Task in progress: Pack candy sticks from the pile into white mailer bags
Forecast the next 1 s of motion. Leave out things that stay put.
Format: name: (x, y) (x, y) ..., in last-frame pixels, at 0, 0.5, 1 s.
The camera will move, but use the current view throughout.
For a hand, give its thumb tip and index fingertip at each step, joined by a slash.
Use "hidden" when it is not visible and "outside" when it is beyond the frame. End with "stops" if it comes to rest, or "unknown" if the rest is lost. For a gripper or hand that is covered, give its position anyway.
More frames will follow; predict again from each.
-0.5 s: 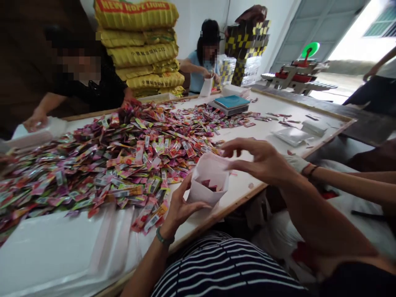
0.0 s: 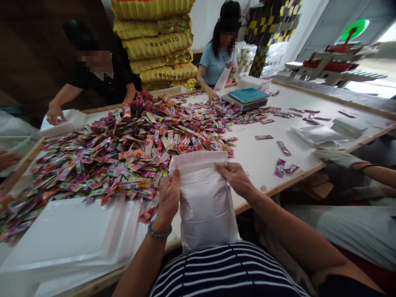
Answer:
white bubble mailer bag: (204, 200) (206, 214) (205, 211)
right hand: (214, 166)/(212, 173) (186, 174)/(182, 175) (239, 199)/(247, 204)

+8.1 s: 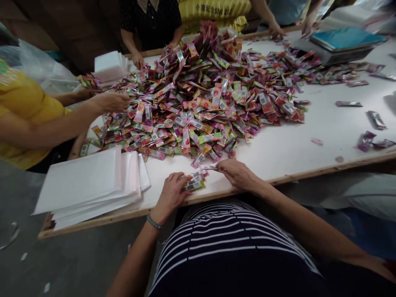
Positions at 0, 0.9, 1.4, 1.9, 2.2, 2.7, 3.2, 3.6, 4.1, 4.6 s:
bunch of candy sticks: (196, 181) (196, 184) (196, 185) (200, 187) (199, 186) (192, 191) (192, 191) (192, 191) (192, 191) (189, 184)
left hand: (189, 190)/(191, 179) (187, 191)/(191, 180) (190, 192)/(196, 178) (199, 194)/(200, 183) (198, 193)/(199, 182) (167, 175)/(166, 167) (155, 162)/(144, 156) (160, 182)/(150, 171) (158, 183)/(158, 175) (188, 192)/(182, 172)
right hand: (221, 170)/(217, 173) (194, 167)/(193, 167) (214, 134)/(209, 127) (192, 125)/(183, 116) (180, 144)/(173, 143) (203, 98)/(196, 101) (175, 143)/(177, 150) (172, 153)/(176, 158) (165, 148)/(168, 149) (188, 192)/(181, 173)

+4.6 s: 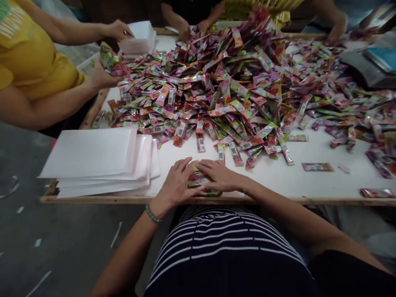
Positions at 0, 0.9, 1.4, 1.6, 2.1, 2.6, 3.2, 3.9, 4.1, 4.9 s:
bunch of candy sticks: (202, 181) (195, 179) (199, 175) (218, 161) (210, 165) (211, 180) (204, 183) (219, 149) (228, 110) hidden
white bubble mailer bag: hidden (90, 158) (98, 160) (153, 164) (166, 157) (163, 171) (159, 162) (170, 155) (183, 153) (194, 140)
left hand: (201, 190)/(198, 168) (126, 159)/(122, 161) (129, 167)/(132, 157) (177, 173)/(179, 171) (196, 167)/(199, 170) (200, 168)/(200, 171) (193, 169)/(195, 172) (206, 144)/(198, 147) (202, 118)/(189, 122) (172, 123)/(164, 126)
right hand: (200, 189)/(195, 168) (202, 184)/(188, 175) (205, 180)/(193, 169) (211, 163)/(206, 151) (209, 168)/(201, 165) (197, 175)/(204, 177) (197, 174)/(194, 172) (218, 156)/(208, 140) (238, 125)/(215, 52) (211, 123)/(211, 136)

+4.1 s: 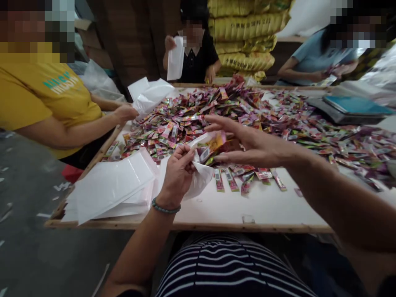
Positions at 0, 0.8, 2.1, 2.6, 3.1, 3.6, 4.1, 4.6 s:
stack of white mailer bags: (110, 188) (110, 188) (110, 188) (110, 188) (110, 188) (107, 193) (112, 196) hidden
bunch of candy sticks: (213, 147) hidden (205, 187) hidden hidden hidden hidden hidden
white bubble mailer bag: (186, 175) (189, 166) (216, 186) (166, 197) (182, 204) (189, 211) stops
bunch of candy sticks: hidden hidden hidden (230, 186) (232, 192) (224, 196) (225, 195) (229, 198)
left hand: (199, 151)/(190, 152) (178, 153)/(173, 155) (198, 181)/(209, 184) (173, 178)/(180, 169) (204, 218)/(212, 207) (133, 190)/(130, 178) (130, 166)/(120, 157) unknown
right hand: (220, 156)/(204, 118) (204, 154)/(205, 163) unknown

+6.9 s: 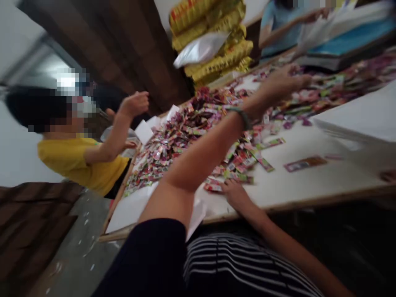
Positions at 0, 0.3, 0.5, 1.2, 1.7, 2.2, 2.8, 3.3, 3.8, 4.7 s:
bunch of candy sticks: (217, 185) (222, 186) (224, 184) (217, 187) (223, 195) (227, 200) (228, 201) (225, 203) stops
small bunch of pink and green candy sticks: hidden hidden hidden hidden hidden hidden hidden (223, 175) (219, 176) (215, 183)
left hand: (299, 82)/(286, 89) (212, 169)/(213, 169) (205, 181)/(211, 174) (196, 187)/(199, 187) (212, 198)/(217, 195) (214, 202)/(220, 201) (222, 203)/(224, 193) (207, 170)/(208, 166) (206, 175)/(210, 176) (211, 188)/(214, 176)
right hand: (228, 191)/(222, 190) (233, 176)/(233, 180) (231, 189)/(233, 180) (228, 181)/(232, 184) (210, 172)/(210, 174) (203, 174)/(206, 177) (229, 184)/(224, 178) (240, 168)/(239, 166) (234, 164)/(234, 166) (217, 190)/(221, 183)

